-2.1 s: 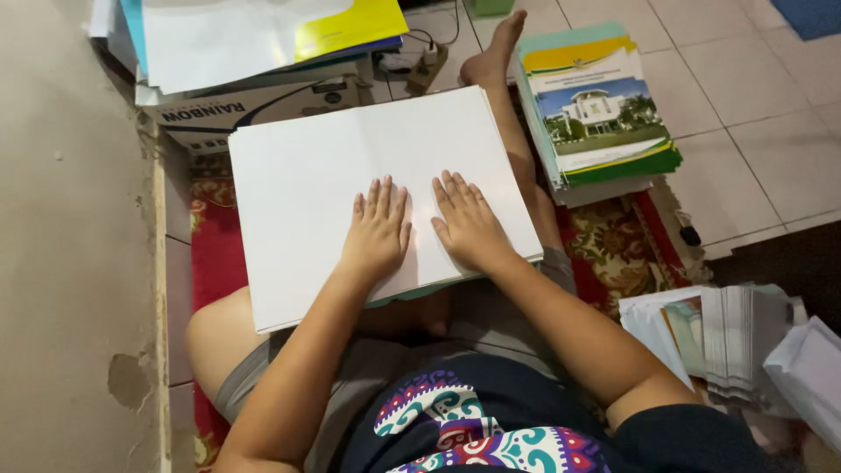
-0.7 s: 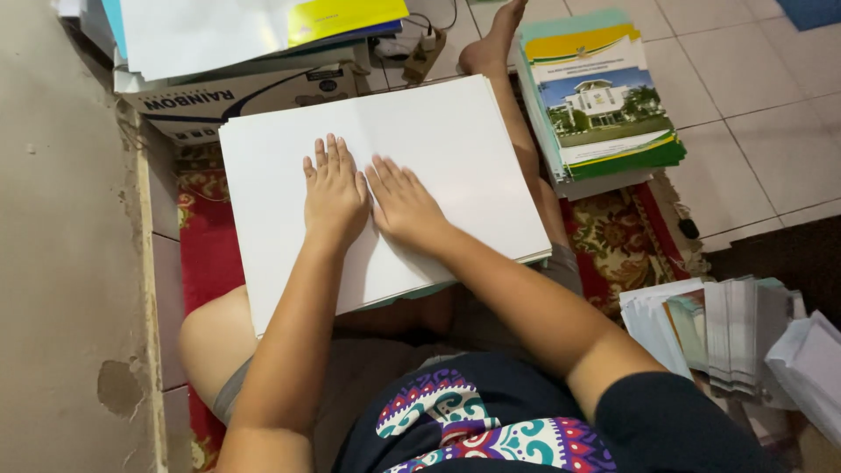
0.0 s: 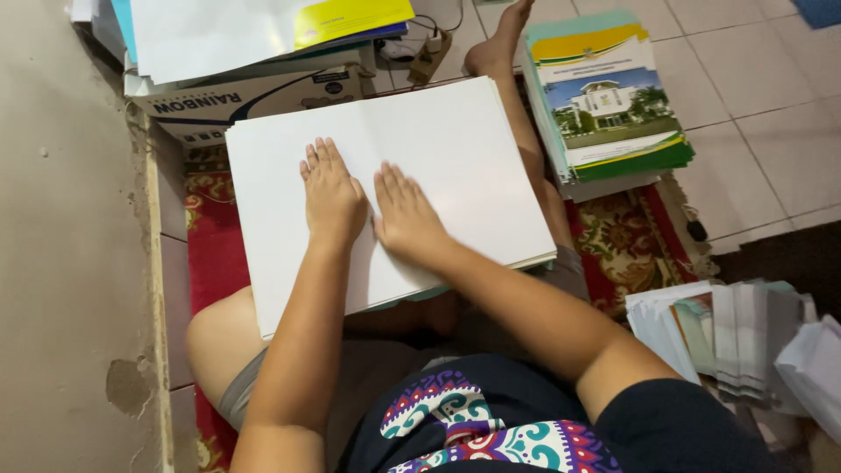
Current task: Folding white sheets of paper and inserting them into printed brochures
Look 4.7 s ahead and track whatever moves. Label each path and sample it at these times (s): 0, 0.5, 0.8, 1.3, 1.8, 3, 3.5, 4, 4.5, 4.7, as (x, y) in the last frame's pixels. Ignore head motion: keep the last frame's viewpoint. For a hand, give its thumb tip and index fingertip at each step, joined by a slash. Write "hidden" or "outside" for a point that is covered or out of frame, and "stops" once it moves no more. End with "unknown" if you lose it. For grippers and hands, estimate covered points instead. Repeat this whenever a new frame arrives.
left hand: (348, 181)/(329, 142) (345, 180)/(326, 142) (338, 183)/(320, 141) (407, 211)/(390, 176) (381, 118)/(362, 90) (370, 248)/(348, 216) (358, 248)/(327, 216) (426, 231)/(416, 198) (394, 136)/(376, 107) (394, 169)/(380, 139)
right hand: (379, 218)/(378, 176) (369, 197)/(374, 156) (381, 120)/(397, 85) (471, 158)/(496, 131) (475, 161)/(500, 131) (363, 171)/(364, 135) (411, 155)/(414, 125) (441, 179)/(450, 144) stops

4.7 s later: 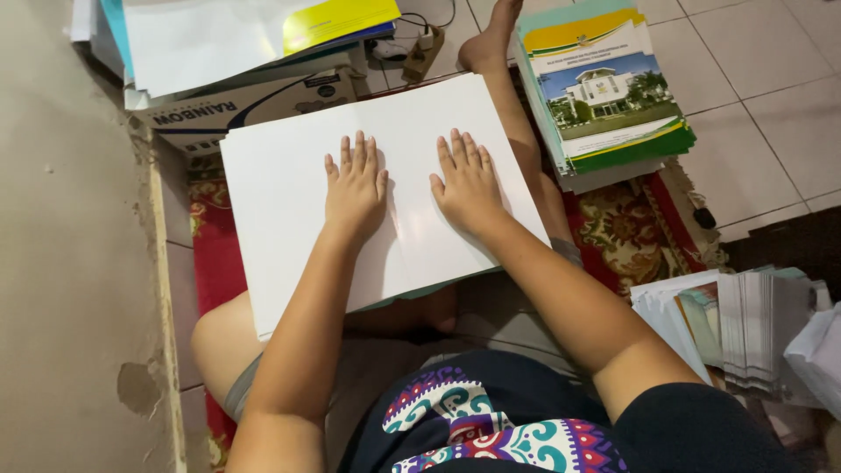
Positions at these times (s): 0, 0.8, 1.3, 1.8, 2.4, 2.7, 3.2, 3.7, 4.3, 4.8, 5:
left hand: (385, 171)/(372, 142) (365, 170)/(342, 142) (365, 168)/(345, 142) (351, 165)/(334, 141) (413, 191)/(407, 162) (381, 132)/(368, 106) (418, 230)/(411, 199) (376, 153)/(363, 129) (364, 162)/(354, 129) (411, 222)/(406, 191) (423, 253)/(420, 218)
right hand: (433, 179)/(441, 141) (358, 155)/(352, 122) (391, 225)/(383, 189) (372, 121)/(380, 89) (430, 169)/(440, 136) (431, 167)/(441, 134) (429, 168)/(439, 134) (407, 176)/(413, 139) (432, 128)/(442, 96) (472, 199)/(484, 163) (471, 198)/(484, 163)

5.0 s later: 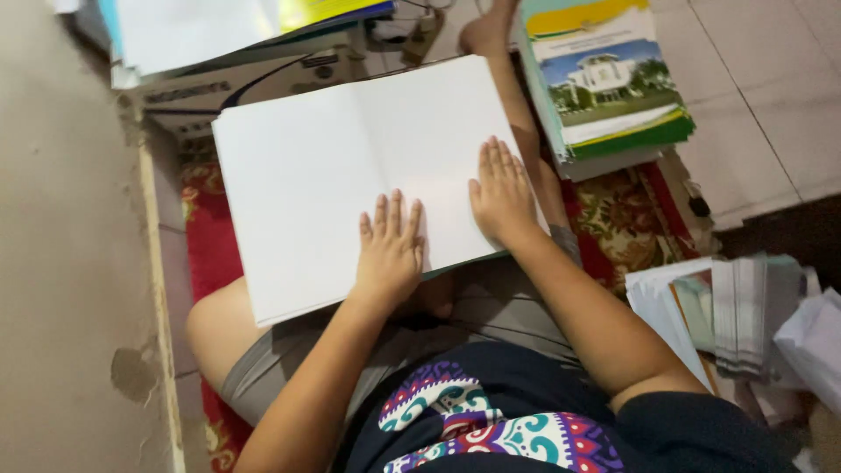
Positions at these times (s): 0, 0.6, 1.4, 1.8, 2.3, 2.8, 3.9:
green and yellow printed brochure with white inside: (607, 76) (607, 76) (607, 76) (612, 90) (577, 46) (449, 133) (449, 156)
left hand: (421, 237)/(418, 202) (408, 131)/(396, 102) (402, 129)/(389, 101) (401, 132)/(388, 101) (394, 137)/(382, 104) (411, 173)/(382, 138) (392, 170)/(378, 136)
right hand: (470, 183)/(483, 147) (456, 142)/(470, 106) (585, 154)/(583, 139) (570, 144)/(587, 144) (588, 83)/(586, 63) (543, 136)/(550, 121) (456, 170)/(457, 134)

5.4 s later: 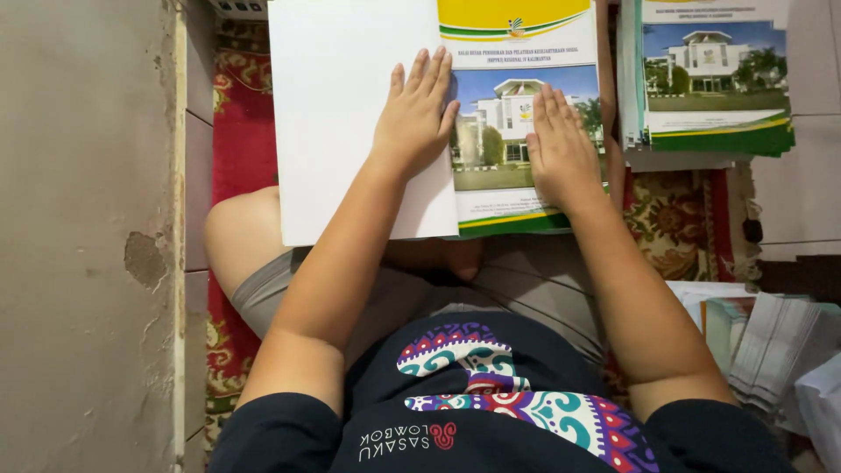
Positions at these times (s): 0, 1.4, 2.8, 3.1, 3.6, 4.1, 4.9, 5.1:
green and yellow printed brochure with white inside: (522, 116) (518, 118) (525, 117) (519, 118) (532, 108) (539, 72) (459, 119) (459, 116)
left hand: (458, 101)/(450, 54) outside (480, 118)/(467, 81) (454, 161)/(448, 103) (457, 161)/(451, 105) (442, 135)/(443, 99) (465, 114)/(476, 98) (435, 114)/(442, 91)
right hand: (527, 133)/(538, 93) (541, 140)/(560, 98) (585, 165)/(614, 134) (584, 163)/(610, 135) (609, 137)/(615, 110) (553, 131)/(518, 120) (452, 179)/(454, 141) (455, 176)/(451, 132)

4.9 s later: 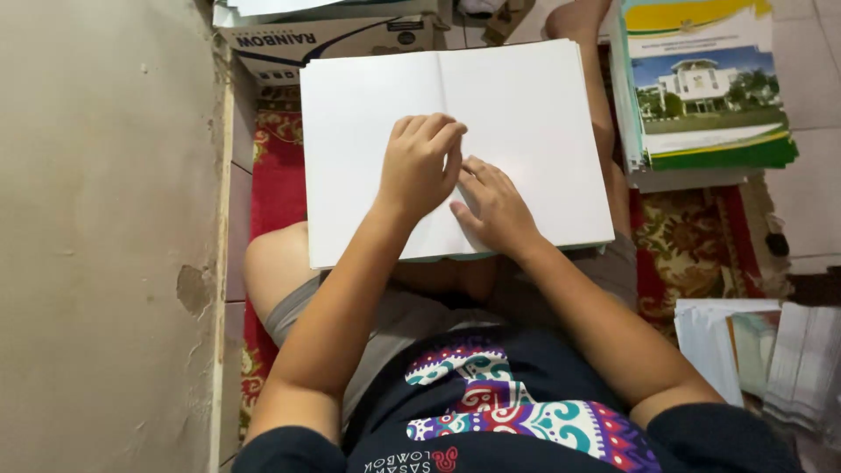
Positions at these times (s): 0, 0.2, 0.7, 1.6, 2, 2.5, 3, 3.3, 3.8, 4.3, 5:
left hand: (457, 145)/(464, 132) (435, 150)/(440, 130) (424, 151)/(433, 126) (418, 150)/(425, 118) (420, 145)/(426, 120) (425, 147)/(426, 122) (420, 142)/(426, 118) (439, 156)/(448, 137) (461, 67)/(446, 39) (463, 170)/(452, 134) (472, 179)/(438, 133)
right hand: (453, 205)/(454, 171) (456, 202)/(450, 164) (439, 128)/(441, 90) (428, 76)/(435, 41) (440, 168)/(443, 126) (433, 116)/(441, 77) (507, 104)/(516, 75) (529, 174)/(544, 139) (529, 169)/(547, 129) (529, 169)/(546, 134) (436, 88)/(444, 54)

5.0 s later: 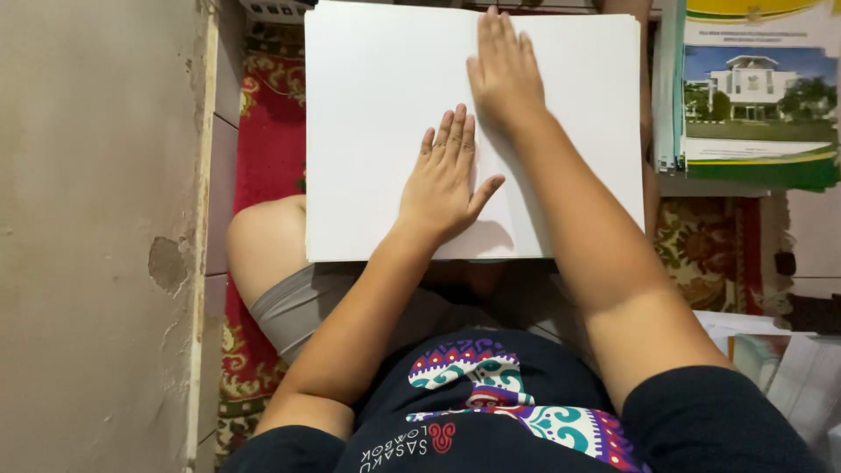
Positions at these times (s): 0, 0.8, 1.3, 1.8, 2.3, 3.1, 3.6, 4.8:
green and yellow printed brochure with white inside: (758, 85) (758, 85) (758, 85) (758, 85) (758, 85) (761, 111) (768, 90) (771, 78)
left hand: (504, 182)/(470, 121) (504, 134)/(498, 92) (527, 85)/(513, 40) (543, 197)/(538, 151) (537, 172)/(548, 118) (522, 117)/(529, 84) (520, 122)/(524, 84) (489, 106)/(498, 74)
right hand: (468, 60)/(481, 18) (576, 159)/(622, 122) (578, 158)/(627, 123) (644, 188)/(629, 179) (686, 204)/(691, 199) (688, 168)/(708, 155) (776, 136)/(780, 123) (707, 217)/(718, 224)

